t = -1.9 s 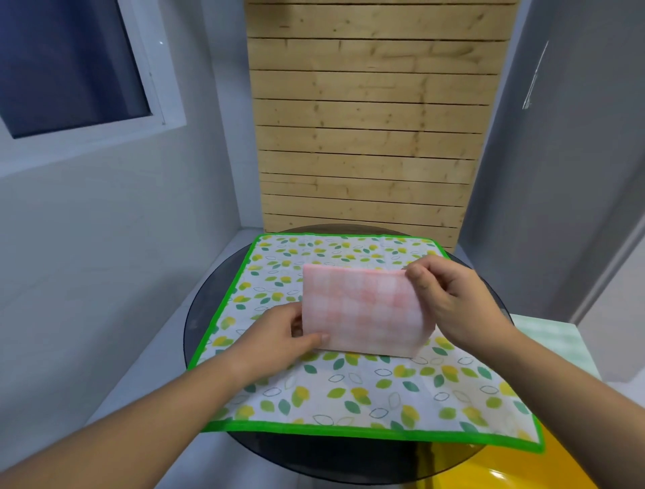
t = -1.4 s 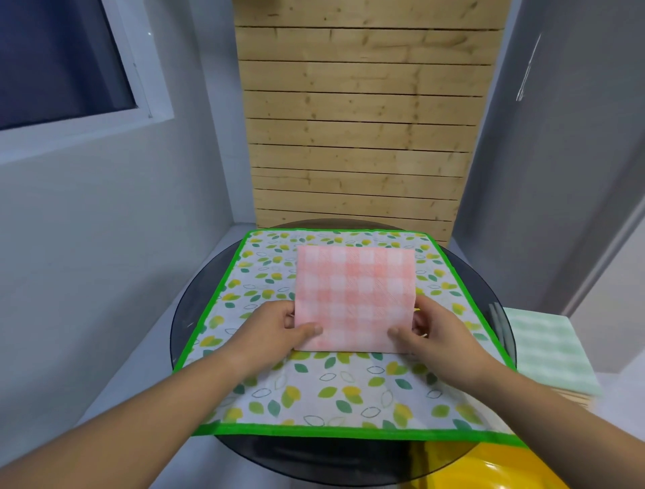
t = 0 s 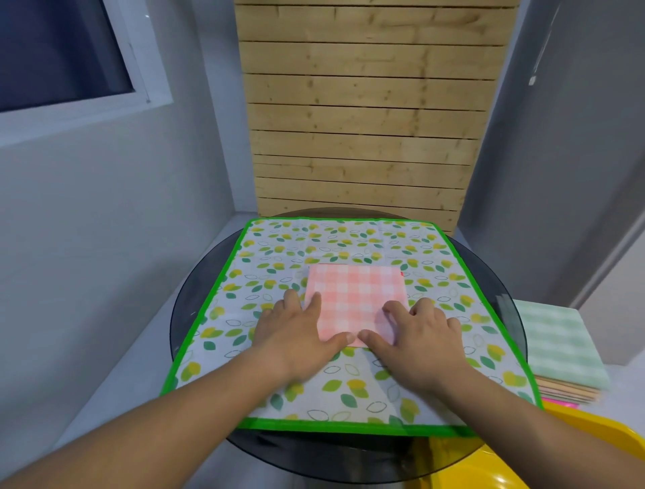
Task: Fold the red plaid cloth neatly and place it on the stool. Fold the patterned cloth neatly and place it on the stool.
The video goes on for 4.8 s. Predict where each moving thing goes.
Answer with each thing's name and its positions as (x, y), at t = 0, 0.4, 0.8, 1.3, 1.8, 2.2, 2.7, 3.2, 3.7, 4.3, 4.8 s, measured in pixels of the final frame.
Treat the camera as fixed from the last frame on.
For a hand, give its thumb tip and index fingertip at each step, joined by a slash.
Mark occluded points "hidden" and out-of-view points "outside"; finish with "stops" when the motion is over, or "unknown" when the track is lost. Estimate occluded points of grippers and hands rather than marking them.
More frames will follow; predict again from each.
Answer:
pink-red plaid cloth: (357, 302) (357, 304) (356, 303) (365, 303) (475, 292) (631, 329) (555, 323) (542, 338) (582, 342) (561, 330) (561, 330)
lemon-patterned cloth with green trim: (348, 353) (348, 353) (348, 353) (348, 353) (348, 353) (348, 353) (348, 353) (348, 353) (348, 353) (348, 353) (345, 303)
left hand: (353, 328)/(317, 289) (330, 329)/(315, 292) (329, 305)/(311, 285) (338, 287)/(317, 267) (448, 288)/(430, 251) (627, 326)/(604, 298) (560, 316)/(532, 304) (547, 328)/(511, 312) (578, 311)/(531, 294) (421, 323)/(404, 301) (344, 434)/(345, 369)
right hand: (364, 326)/(387, 308) (391, 331)/(386, 303) (395, 310)/(400, 304) (401, 289)/(413, 276) (537, 286)/(544, 267) outside (606, 320)/(599, 317) (580, 334)/(583, 332) (637, 318)/(640, 314) (472, 325)/(465, 310) (381, 445)/(379, 408)

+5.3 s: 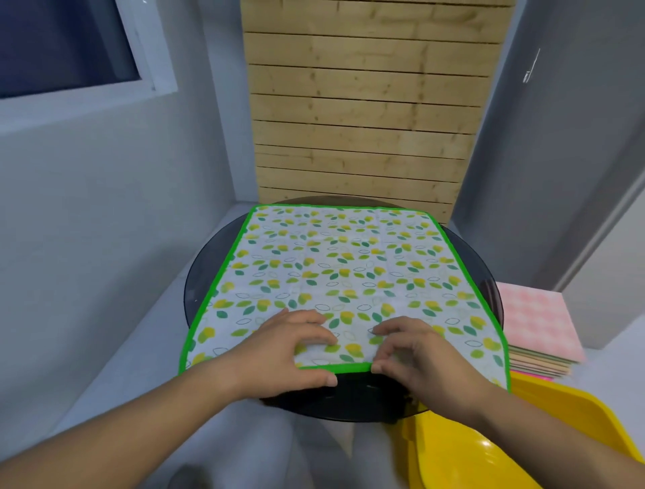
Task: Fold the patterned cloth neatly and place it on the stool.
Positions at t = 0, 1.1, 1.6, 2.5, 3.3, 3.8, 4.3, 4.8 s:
lemon-patterned cloth with green trim: (345, 277) (347, 262) (352, 265) (345, 266) (346, 270) (349, 293) (350, 306) (358, 294)
left hand: (337, 381)/(339, 340) (337, 228)/(321, 241) (328, 222)/(311, 227) (321, 227)/(319, 230) (340, 307)/(336, 311) (341, 291)/(339, 265) (339, 291)/(338, 261) (339, 291)/(336, 255)
right hand: (369, 368)/(376, 371) (396, 240)/(398, 244) (374, 227)/(376, 235) (364, 247)/(371, 249) (377, 315)/(380, 318) (373, 246)/(373, 244) (353, 225)/(370, 222) (364, 207)/(372, 211)

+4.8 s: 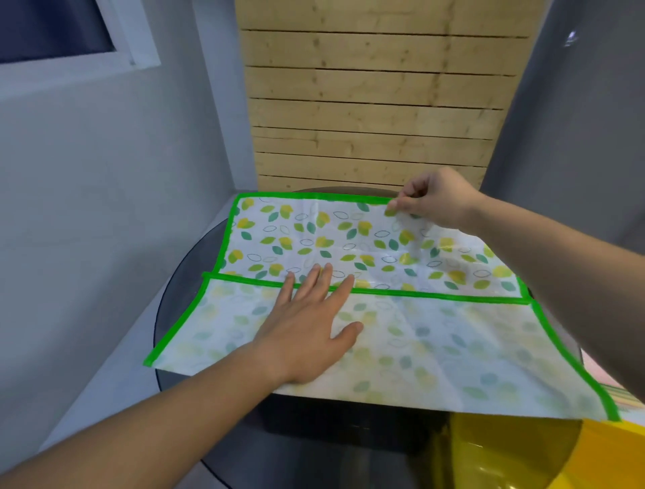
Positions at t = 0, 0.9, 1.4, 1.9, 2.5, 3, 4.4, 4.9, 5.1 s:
lemon-patterned cloth with green trim: (373, 302) (379, 344) (377, 348) (347, 338) (375, 332) (376, 355) (380, 315) (375, 292) (370, 291)
left hand: (357, 320)/(351, 270) (363, 395)/(368, 331) (361, 406)/(366, 337) (374, 373)/(364, 324) (366, 405)/(366, 358) outside/(383, 412) (332, 356)/(339, 331) (338, 331)/(324, 303) (339, 327)/(322, 296)
right hand: (387, 206)/(398, 211) (408, 404)/(425, 401) (408, 412)/(407, 396) (420, 368)/(409, 362) (424, 383)/(413, 360) outside/(425, 467) (439, 291)/(442, 313) (414, 328)/(438, 267) (410, 329)/(410, 302)

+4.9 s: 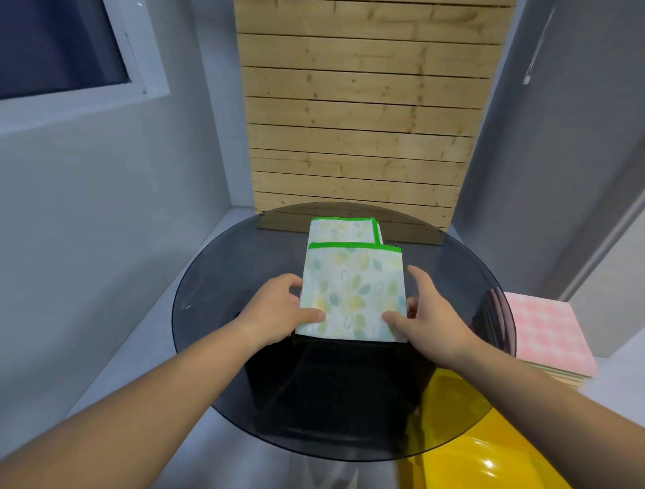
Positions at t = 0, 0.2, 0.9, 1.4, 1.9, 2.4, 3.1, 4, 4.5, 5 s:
lemon-patterned cloth with green trim: (353, 282) (349, 282) (349, 278) (349, 293) (353, 341) (356, 352) (366, 304) (353, 302) (354, 304) (359, 300)
left hand: (323, 314)/(312, 293) (324, 311)/(311, 287) (330, 317)/(314, 289) (343, 347)/(321, 319) (355, 462)/(340, 365) outside/(346, 371) (326, 330)/(332, 322) (349, 323)/(323, 290) (319, 328)/(316, 295) (327, 299)/(308, 284)
right hand: (383, 309)/(403, 263) (381, 312)/(382, 292) (358, 326)/(374, 302) (363, 354)/(378, 325) (388, 454)/(383, 385) (401, 449)/(392, 408) (406, 265)/(400, 278) (365, 323)/(384, 298) (396, 334)/(394, 305) (394, 302)/(411, 280)

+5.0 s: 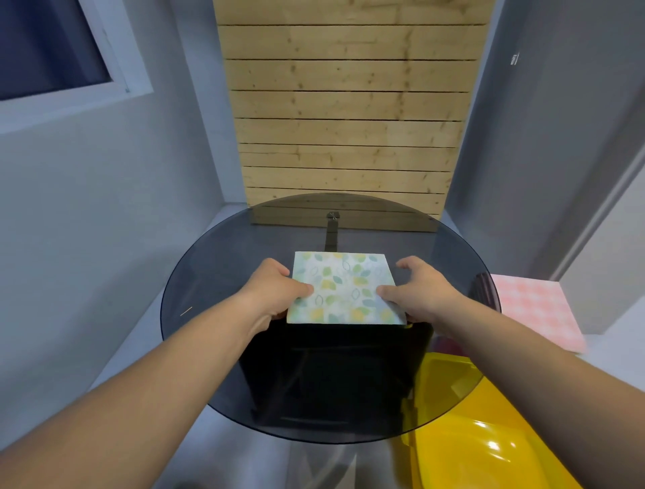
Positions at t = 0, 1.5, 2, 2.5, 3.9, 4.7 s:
pink-red plaid cloth: (536, 311) (536, 311) (536, 311) (580, 325) (598, 479) hidden
lemon-patterned cloth with green trim: (345, 288) (537, 297) (528, 307) (523, 310) (534, 439) (499, 469)
stack of folded cloths: (539, 356) (539, 356) (539, 356) (529, 356) outside outside
left hand: (312, 289)/(294, 275) (535, 299)/(501, 284) (506, 289)/(473, 302) (507, 296)/(489, 312) (523, 417)/(488, 419) (500, 464)/(479, 465)
right hand: (379, 288)/(397, 267) (576, 302)/(574, 296) (568, 299)/(570, 309) (556, 306)/(539, 322) (565, 428)/(547, 431) (508, 467)/(504, 461)

